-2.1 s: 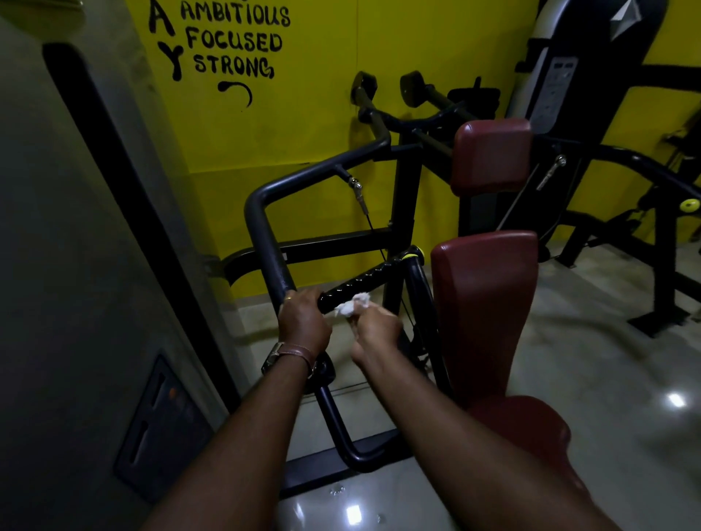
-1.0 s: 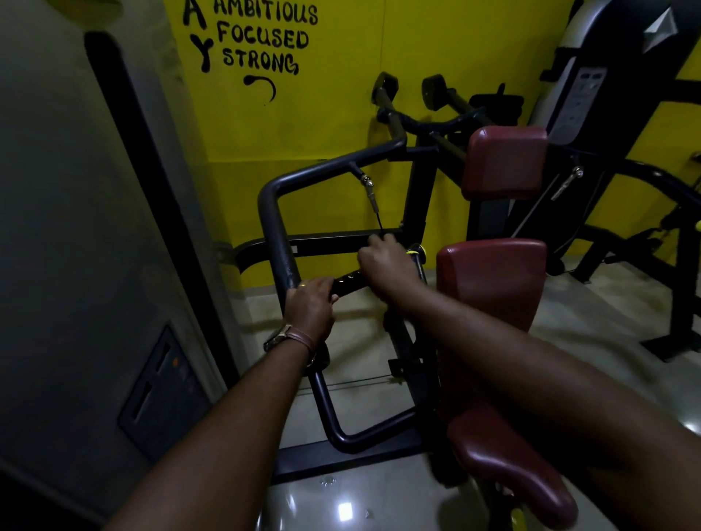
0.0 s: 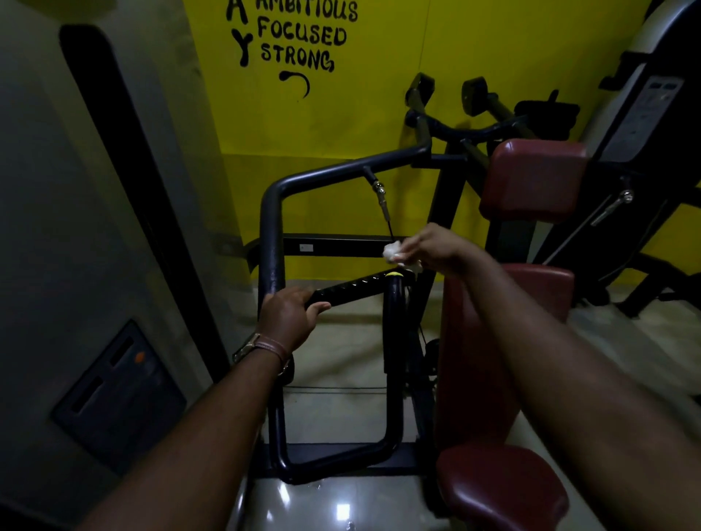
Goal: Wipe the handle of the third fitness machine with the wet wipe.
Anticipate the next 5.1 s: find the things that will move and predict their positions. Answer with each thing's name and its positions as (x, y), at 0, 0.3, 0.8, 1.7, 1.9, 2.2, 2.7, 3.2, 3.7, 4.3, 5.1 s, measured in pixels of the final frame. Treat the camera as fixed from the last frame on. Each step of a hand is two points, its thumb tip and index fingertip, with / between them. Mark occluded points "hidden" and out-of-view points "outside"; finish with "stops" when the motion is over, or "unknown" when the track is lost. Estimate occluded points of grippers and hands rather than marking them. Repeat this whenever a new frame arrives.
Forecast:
white wet wipe: (394, 253) (421, 283) (410, 282) (350, 298) (411, 281) (358, 293) (419, 259) (374, 275) (374, 272) (350, 281) (374, 264)
left hand: (324, 300)/(314, 299) (327, 300)/(314, 292) (329, 301)/(314, 291) (329, 300)/(316, 292) (328, 300)/(316, 293) (328, 300)/(316, 294) (328, 300)/(316, 296) (328, 301)/(314, 291) (321, 303)/(309, 292) (322, 302)/(298, 307) (324, 302)/(296, 306)
right hand: (399, 260)/(398, 259) (415, 284)/(416, 282) (403, 291)/(403, 295) (367, 306)/(369, 302) (394, 288)/(407, 289) (369, 292)/(367, 294) (414, 261)/(411, 267) (379, 278)/(373, 274) (382, 274)/(377, 272) (356, 285)/(349, 282) (383, 276)/(401, 266)

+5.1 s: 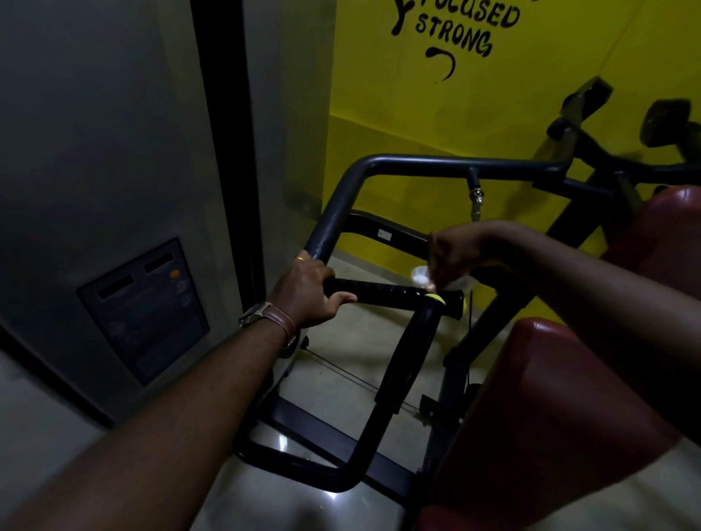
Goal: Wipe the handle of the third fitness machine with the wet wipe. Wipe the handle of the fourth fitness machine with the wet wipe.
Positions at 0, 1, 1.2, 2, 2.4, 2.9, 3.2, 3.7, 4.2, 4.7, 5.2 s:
white wet wipe: (422, 276) (404, 284) (348, 281) (349, 281) (391, 285) (350, 286) (323, 302) outside outside outside outside
left hand: (354, 294)/(327, 286) (353, 297)/(324, 292) (341, 298)/(323, 295) (344, 295)/(330, 291) (342, 294)/(327, 290) (328, 292)/(323, 285) (308, 322)/(303, 301) outside outside outside outside
right hand: (427, 294)/(452, 291) (405, 294)/(424, 289) (354, 293)/(370, 284) (358, 289)/(369, 280) (399, 277)/(406, 269) (358, 283)/(365, 287) (326, 315)/(330, 312) outside outside outside outside

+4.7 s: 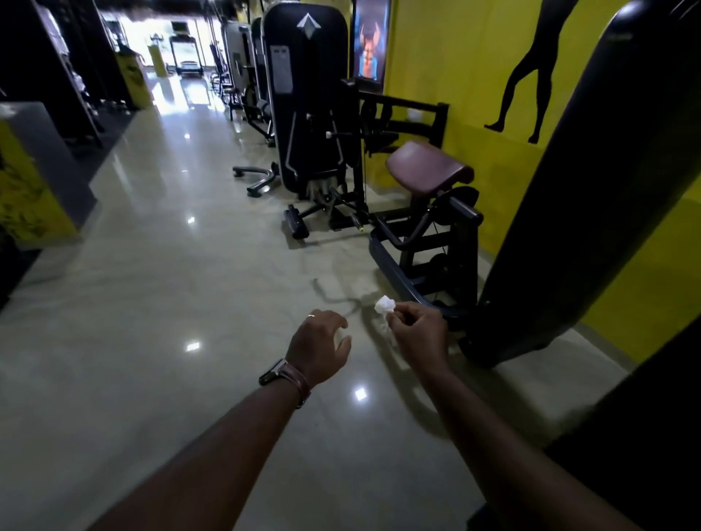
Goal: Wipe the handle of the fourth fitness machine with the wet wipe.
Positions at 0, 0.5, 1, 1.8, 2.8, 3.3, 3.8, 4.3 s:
white wet wipe: (384, 305) (371, 242) (354, 208) (361, 221) (362, 226) (359, 220) (356, 224) (357, 216)
left hand: (347, 336)/(343, 327) (343, 257)/(340, 253) (337, 220)/(334, 222) (353, 213)/(351, 214) stops
right hand: (388, 315)/(385, 309) (373, 246)/(374, 243) (355, 210)/(355, 208) (363, 221)/(362, 225) (362, 225)/(361, 229) (361, 219)/(360, 224) (362, 225)/(356, 222) (359, 215)/(360, 220)

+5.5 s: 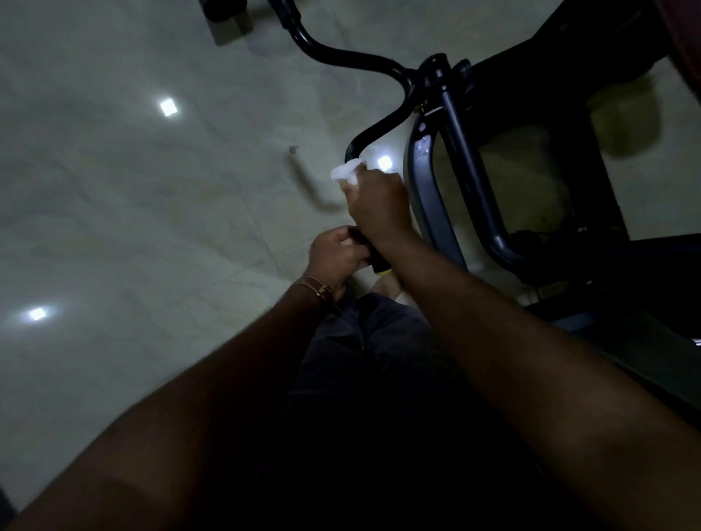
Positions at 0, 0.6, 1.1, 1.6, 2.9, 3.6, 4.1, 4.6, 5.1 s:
white wet wipe: (347, 172) (352, 213) (347, 182) (350, 201) (365, 207) outside outside outside outside
left hand: (377, 255)/(373, 243) (380, 259)/(374, 252) (373, 275)/(375, 258) (381, 246)/(346, 226) (354, 226)/(343, 211) outside outside outside outside
right hand: (349, 182)/(361, 178) (373, 203)/(364, 216) (359, 204)/(357, 188) (369, 184)/(352, 195) (370, 205)/(367, 208) (281, 7)/outside outside/(287, 5) outside/(284, 5) outside

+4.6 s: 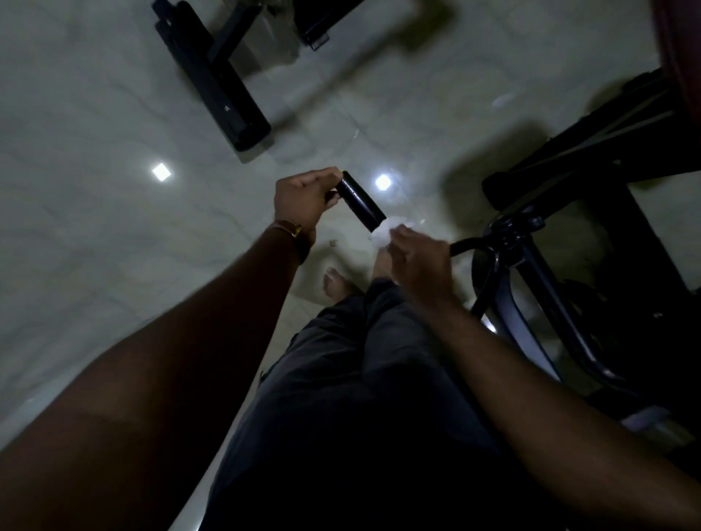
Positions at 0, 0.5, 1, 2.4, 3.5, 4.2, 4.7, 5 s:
white wet wipe: (387, 231) (376, 227) (360, 226) (340, 191) (337, 165) (364, 212) (360, 222) (384, 227)
right hand: (394, 235)/(390, 239) (379, 232)/(375, 232) (361, 206)/(351, 217) (350, 177)/(342, 188) (343, 171)/(337, 182) (374, 224)/(370, 220) (372, 204)/(363, 213) (388, 238)/(387, 239)

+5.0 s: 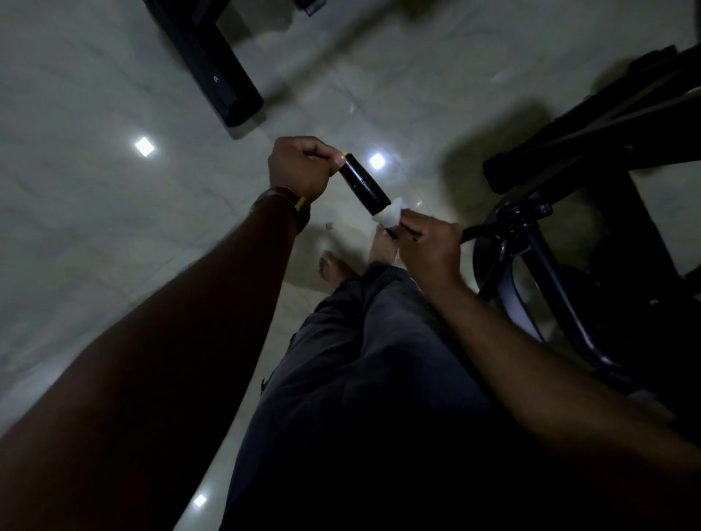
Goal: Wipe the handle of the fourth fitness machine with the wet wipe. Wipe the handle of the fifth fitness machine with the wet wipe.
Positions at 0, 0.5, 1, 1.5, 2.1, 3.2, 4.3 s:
white wet wipe: (390, 214) (378, 207) (351, 191) (378, 175) (352, 172) hidden outside
left hand: (340, 161)/(340, 158) (341, 162)/(341, 159) (339, 160)/(341, 157) (337, 164)/(341, 156) (337, 157)/(338, 157) outside outside
right hand: (394, 225)/(394, 226) (391, 216)/(389, 214) (361, 166)/(352, 179) (364, 175)/(366, 188) (364, 194)/(353, 179) unknown

